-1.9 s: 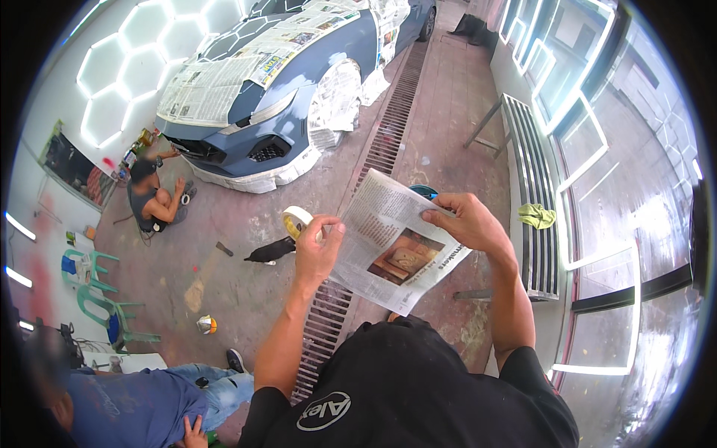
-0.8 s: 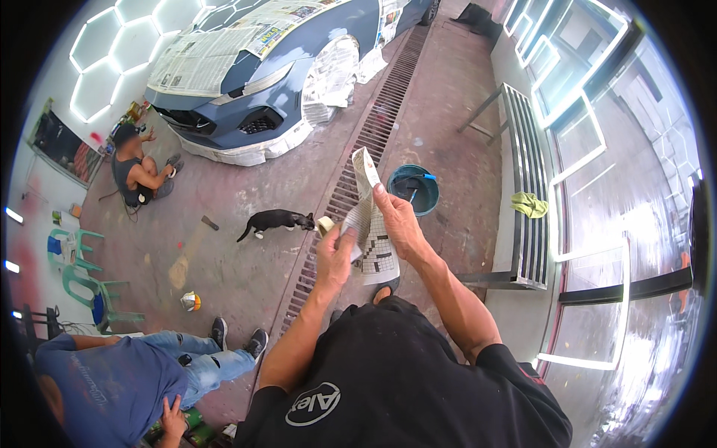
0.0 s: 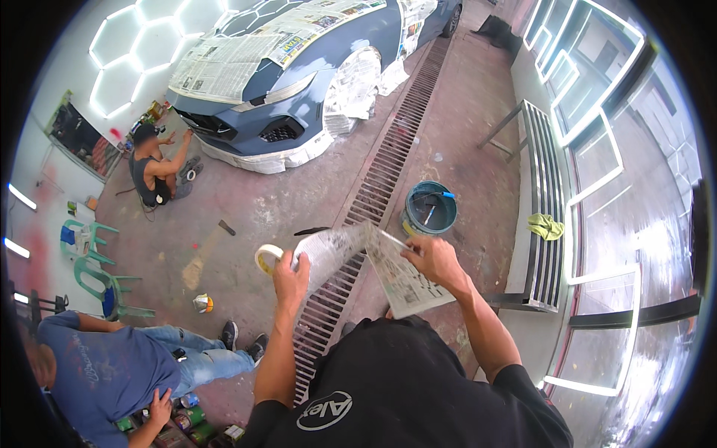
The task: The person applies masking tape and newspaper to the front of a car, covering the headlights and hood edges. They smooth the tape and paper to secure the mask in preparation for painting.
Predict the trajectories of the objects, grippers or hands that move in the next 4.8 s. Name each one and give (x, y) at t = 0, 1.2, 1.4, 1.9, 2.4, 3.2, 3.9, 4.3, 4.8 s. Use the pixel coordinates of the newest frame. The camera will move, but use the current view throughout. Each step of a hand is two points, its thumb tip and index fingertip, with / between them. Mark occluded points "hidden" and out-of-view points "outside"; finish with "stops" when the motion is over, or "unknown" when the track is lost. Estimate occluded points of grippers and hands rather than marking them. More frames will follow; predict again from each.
newspaper sheet with crossword: (375, 255) (370, 273) (360, 275) (345, 296) (352, 307) (369, 278) (344, 240) (323, 208) (325, 171)
roll of masking tape: (270, 259) (276, 287) (276, 304) (270, 339) (276, 352) (275, 317) (278, 322) (249, 268) (231, 234)
left hand: (304, 256)/(297, 258) (306, 286)/(302, 285) (304, 300)/(302, 300) (294, 330)/(293, 331) (299, 346)/(298, 344) (302, 314)/(301, 308) (301, 307)/(299, 305) (271, 257)/(270, 254) (254, 231)/(254, 230)
right hand: (405, 255)/(409, 251) (423, 260)/(425, 255) (412, 258)/(413, 253) (387, 263)/(386, 259) (394, 274)/(395, 269) (419, 221)/(420, 219) (382, 164)/(381, 164) (373, 133)/(371, 128) (381, 129)/(383, 123)

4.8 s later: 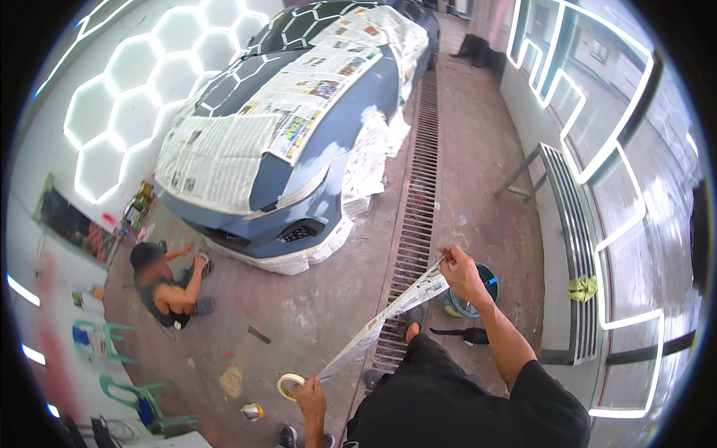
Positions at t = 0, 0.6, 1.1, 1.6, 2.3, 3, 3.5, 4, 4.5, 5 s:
newspaper sheet with crossword: (387, 316) (431, 206) (457, 155) (481, 118) (499, 81) (486, 51) (453, 30) (423, 21) stops
roll of masking tape: (291, 386) (311, 239) (352, 159) (397, 106) (443, 78) (445, 46) (424, 40) (414, 37) (421, 36) (420, 24)
left hand: (317, 380)/(315, 376) (338, 242)/(333, 249) (371, 163)/(368, 166) (412, 114)/(409, 117) (456, 83)/(455, 83) (455, 49)/(454, 49) (431, 40)/(428, 41) (416, 35)/(414, 37) (418, 32)/(417, 34) (422, 25)/(416, 21)
right hand: (444, 262)/(443, 251) (480, 155)/(480, 157) (501, 122)/(505, 117) (517, 88)/(519, 82) (534, 74)/(532, 70) (515, 47)/(515, 45) (455, 20)/(458, 15) (414, 13)/(415, 5) (411, 14)/(411, 6) (413, 15)/(412, 10)

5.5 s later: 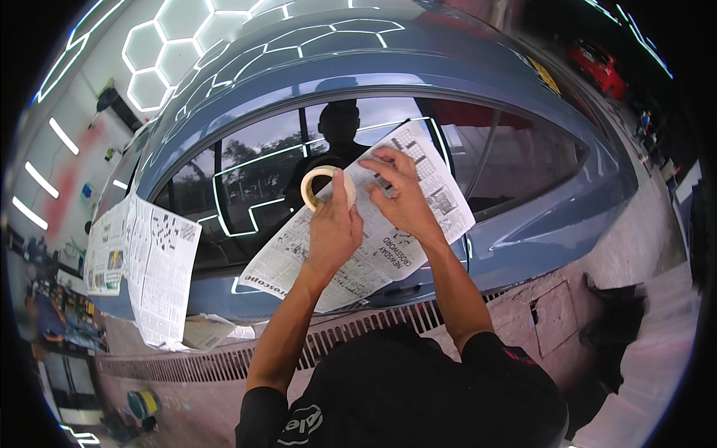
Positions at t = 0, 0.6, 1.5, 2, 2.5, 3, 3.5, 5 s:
newspaper sheet with crossword: (364, 230) (367, 233) (370, 219) (356, 234) (351, 240) (350, 241) (344, 235) outside
roll of masking tape: (326, 188) (320, 181) (300, 195) (311, 189) (228, 284) (236, 281) (235, 284) outside
left hand: (353, 209)/(334, 169) (356, 188)/(338, 152) (325, 203)/(351, 168) (330, 209)/(341, 168) (248, 281)/(242, 276) (253, 265)/(250, 271) (250, 262)/(247, 268) outside
right hand: (371, 188)/(363, 167) (367, 181)/(369, 179) (411, 120)/(413, 122) (363, 148)/(390, 128) (286, 285)/(280, 258) (279, 310)/(264, 278) (262, 280)/(247, 261) (160, 441)/(155, 440)

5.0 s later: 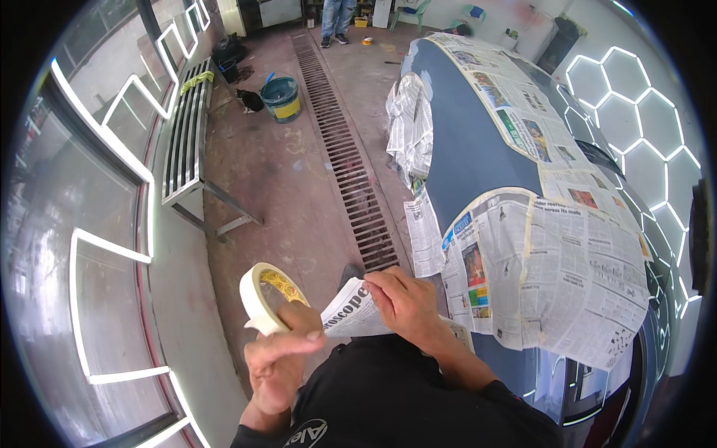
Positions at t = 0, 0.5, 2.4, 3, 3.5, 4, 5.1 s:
newspaper sheet with crossword: (356, 314) (356, 138) (382, 11) (417, 3) (428, 21) stops
roll of masking tape: (274, 299) (310, 42) outside (410, 30) (416, 28) (415, 24) (412, 23)
left hand: (261, 405)/(319, 334) (326, 9)/(351, 26) (365, 2)/(364, 2) (414, 18)/(417, 22) (417, 14)/(421, 17) (414, 10)/(420, 12) (411, 8)/(413, 10)
right hand: (369, 286)/(370, 278) (364, 122)/(364, 114) (412, 20)/(414, 21) outside/(414, 1) (420, 46)/(424, 48) (424, 52)/(428, 54) (425, 53)/(427, 54)

